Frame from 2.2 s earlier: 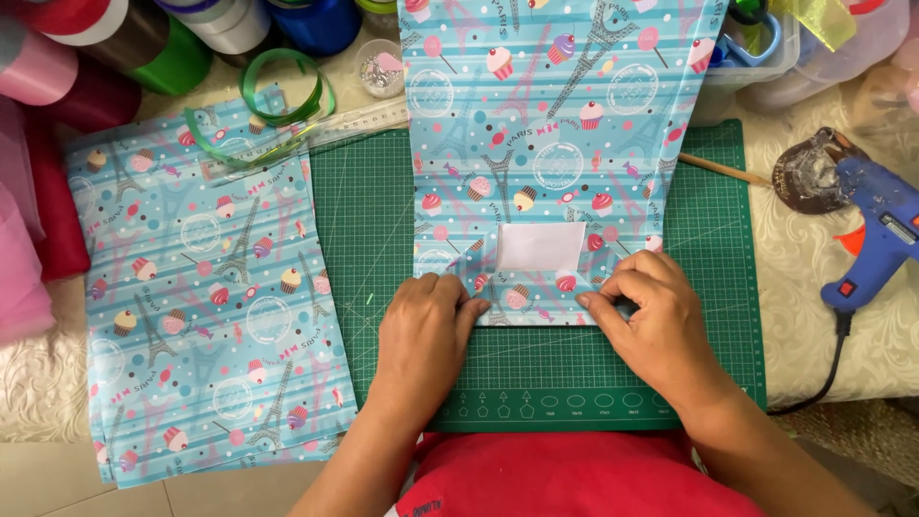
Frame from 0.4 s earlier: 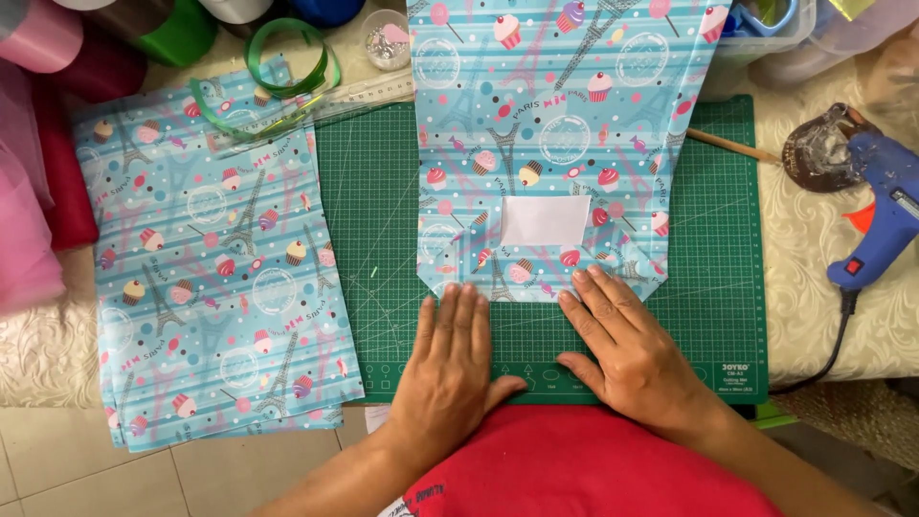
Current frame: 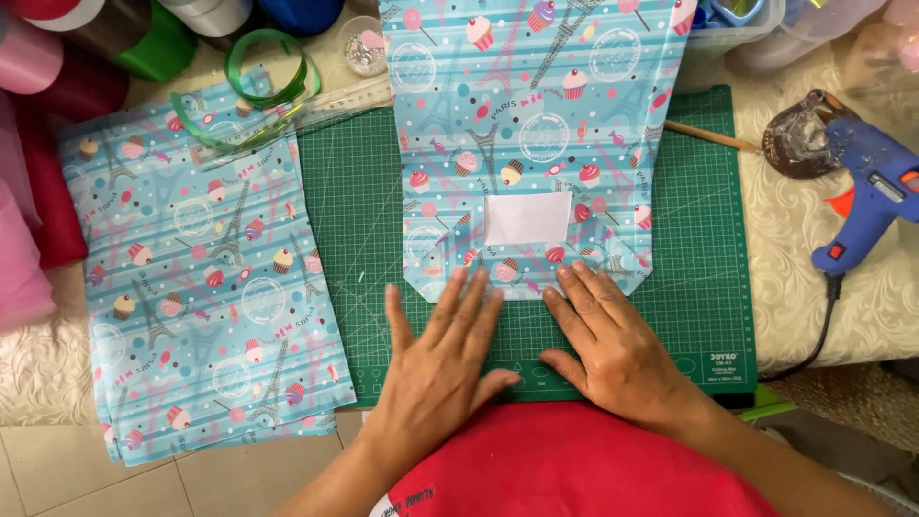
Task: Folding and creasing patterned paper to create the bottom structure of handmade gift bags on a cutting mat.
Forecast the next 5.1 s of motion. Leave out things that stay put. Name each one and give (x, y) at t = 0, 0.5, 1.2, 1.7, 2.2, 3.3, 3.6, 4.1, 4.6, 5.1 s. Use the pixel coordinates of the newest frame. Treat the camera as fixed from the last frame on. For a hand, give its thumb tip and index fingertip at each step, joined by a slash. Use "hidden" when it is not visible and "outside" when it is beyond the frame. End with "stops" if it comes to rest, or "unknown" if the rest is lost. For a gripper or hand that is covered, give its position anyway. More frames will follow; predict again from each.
left hand: (523, 376)/(499, 289) (556, 396)/(523, 302) (564, 376)/(540, 287) (583, 389)/(576, 266) (476, 277)/(480, 240) (467, 235)/(496, 201) (476, 212)/(494, 202) (537, 286)/(558, 267) (579, 356)/(563, 274) (587, 379)/(563, 267)
right hand: (538, 350)/(546, 293) (525, 354)/(528, 309) (599, 289)/(594, 258) (557, 222)/(550, 186) (559, 251)/(568, 210) (566, 237)/(541, 193) (559, 236)/(537, 191) (555, 236)/(531, 190) (557, 235)/(534, 190) (540, 236)/(512, 186)

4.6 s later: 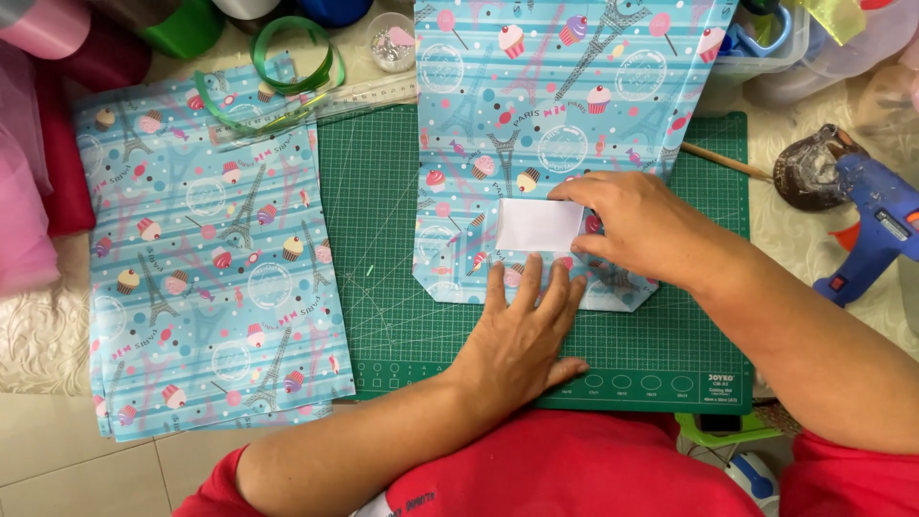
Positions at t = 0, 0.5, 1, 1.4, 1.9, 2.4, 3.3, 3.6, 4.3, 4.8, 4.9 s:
left hand: (588, 366)/(579, 283) (594, 389)/(579, 276) (594, 395)/(579, 278) (596, 394)/(580, 281) (597, 396)/(584, 275) (596, 396)/(585, 275) (590, 395)/(582, 273) (581, 396)/(584, 278) (507, 267)/(521, 253) (503, 270)/(533, 244) (501, 275)/(533, 249)
right hand: (576, 244)/(557, 197) (558, 243)/(534, 192) (526, 243)/(500, 194) (494, 236)/(482, 197) (514, 242)/(497, 200) (579, 241)/(559, 217) (573, 244)/(563, 215) (595, 246)/(574, 221) (569, 283)/(555, 267) stops

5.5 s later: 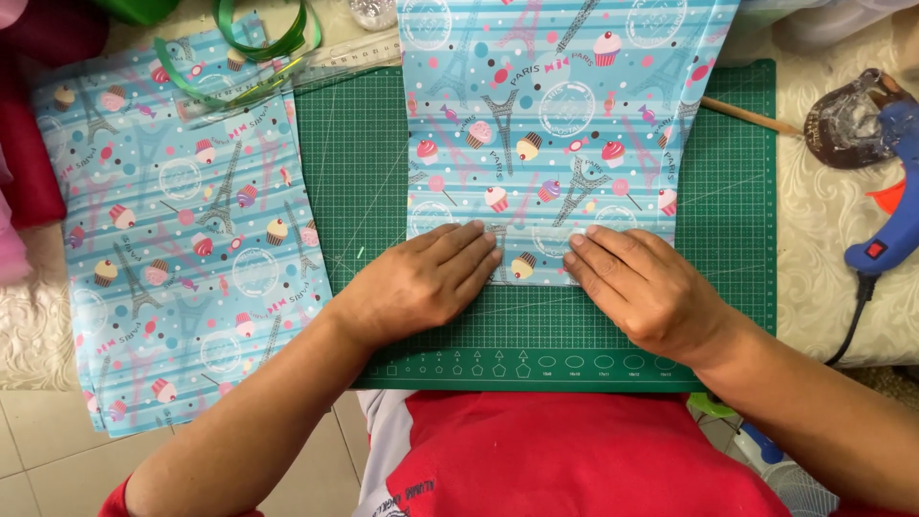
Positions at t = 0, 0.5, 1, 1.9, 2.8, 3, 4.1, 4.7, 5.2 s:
blue patterned paper gift bag: (553, 102) (550, 101) (552, 100) (554, 99) (552, 95) (557, 97) (558, 96) (553, 99) (418, 185)
wooden stick: (758, 119) (758, 119) (758, 119) (758, 119) (758, 119) (758, 119) (758, 119) (758, 119) (707, 97)
left hand: (489, 268)/(496, 254) (485, 272)/(492, 257) (487, 271)/(494, 257) (568, 393)/(526, 278) (559, 405)/(525, 272) (559, 405)/(527, 274) (530, 313)/(419, 210) (439, 106)/(402, 139) (358, 281)/(341, 263)
right hand: (573, 268)/(567, 253) (572, 268)/(568, 256) (572, 268)/(568, 256) (591, 279)/(570, 259) (651, 258)/(646, 223) (614, 267)/(604, 213) (565, 280)/(564, 233) (562, 289)/(561, 240) (703, 119)/(691, 81)

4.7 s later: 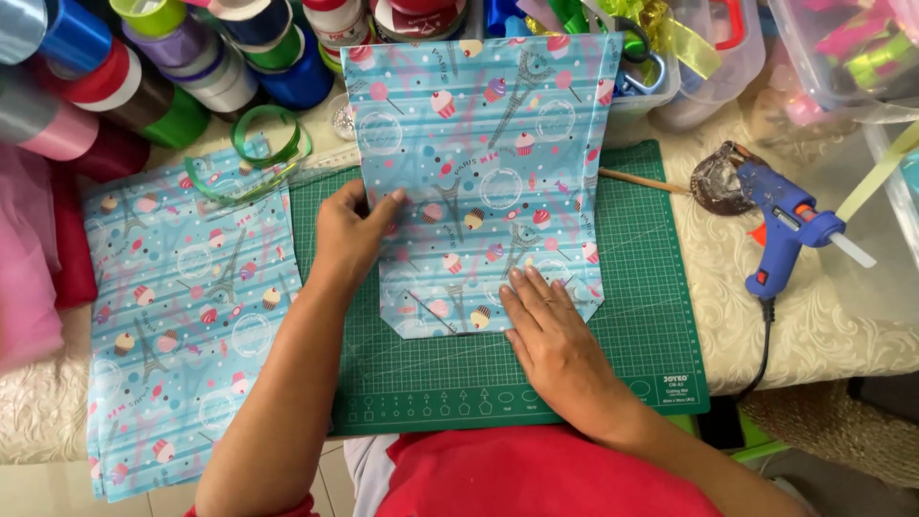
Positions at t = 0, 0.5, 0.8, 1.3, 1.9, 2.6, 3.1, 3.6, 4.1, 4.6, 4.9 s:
blue patterned paper gift bag: (487, 182) (385, 255) (420, 265) (428, 260) stops
wooden stick: (653, 184) (610, 172) (641, 226) (635, 246) (586, 286) (582, 263) (579, 243) (592, 239) (587, 269) (588, 286) (589, 272)
left hand: (399, 194)/(370, 220) (333, 334)/(323, 323) (355, 376)/(368, 414) (562, 389)/(545, 317) (568, 419)/(542, 329) (560, 422)/(539, 326) (559, 424)/(540, 326) (560, 420)/(538, 326) (559, 420)/(540, 324) (535, 436)/(537, 333) (537, 433)/(538, 336)
right hand: (508, 331)/(501, 290) (605, 189)/(588, 163) (633, 214)/(627, 214) (607, 216)/(608, 221) (536, 258)/(553, 282) (542, 232)/(537, 236) (546, 212)/(540, 220) (560, 207)/(557, 218) (546, 249)/(537, 251) (541, 268)/(535, 271) (551, 248)/(545, 249)

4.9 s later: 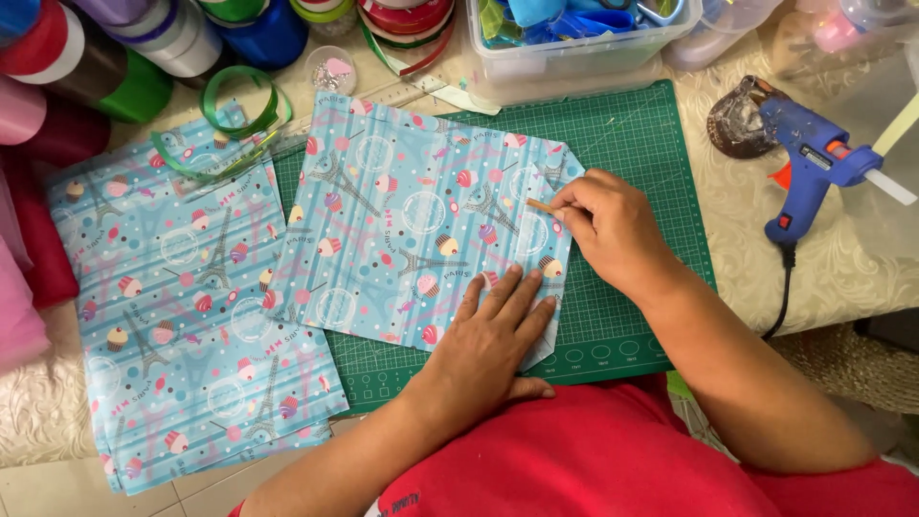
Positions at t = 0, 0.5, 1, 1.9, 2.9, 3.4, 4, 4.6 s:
wooden stick: (602, 231) (589, 273) (589, 286) (595, 250) (586, 301) (578, 337) (572, 341) (594, 266)
left hand: (557, 400)/(552, 301) (562, 401)/(549, 299) (565, 398)/(547, 301) (537, 336)/(540, 294) (532, 264)/(559, 199) (515, 296)/(558, 191) (515, 302)/(558, 189) (517, 229)/(532, 180)
right hand: (562, 208)/(556, 210) (540, 256)/(538, 261) (543, 272)/(540, 279) (544, 242)/(543, 241) (538, 289)/(539, 297) (522, 328)/(543, 343) (520, 336)/(532, 349) (557, 246)/(558, 249)

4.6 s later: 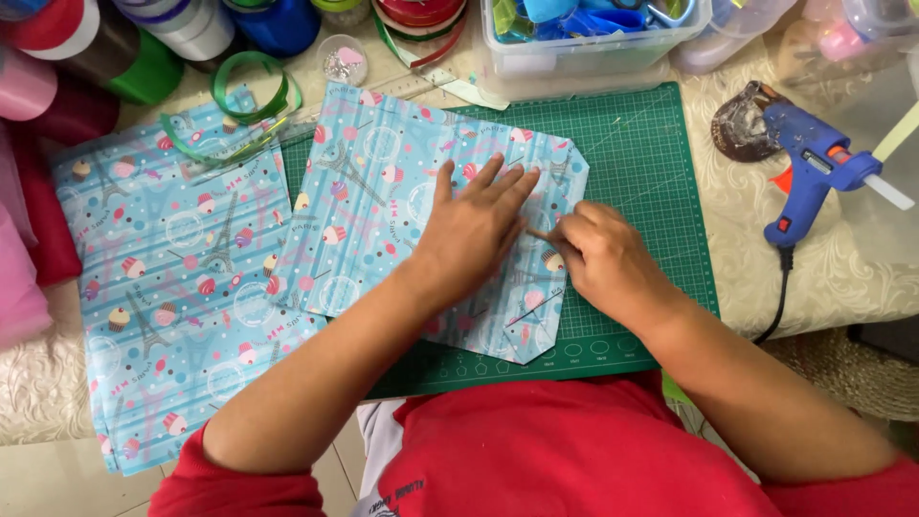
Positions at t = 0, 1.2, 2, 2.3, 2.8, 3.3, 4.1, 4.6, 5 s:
blue patterned paper gift bag: (429, 220) (431, 218) (430, 226) (427, 225) (431, 232) (460, 147) (478, 160) stops
wooden stick: (596, 261) (620, 166) (667, 135) stops
left hand: (522, 221)/(538, 174) (577, 379)/(559, 280) (326, 329)/(321, 295) (307, 351)/(286, 319) (356, 310)/(331, 335) (323, 156)/(251, 102) (424, 315)/(432, 302) (458, 310)/(434, 258) (458, 321)/(433, 269)
right hand: (559, 241)/(560, 243) (591, 135)/(587, 136) (550, 167)/(559, 126) (549, 164)/(556, 113) (562, 169)/(562, 162) (607, 269)/(616, 238) (578, 278)/(553, 264) (559, 263)/(538, 233) (560, 294)/(550, 261)

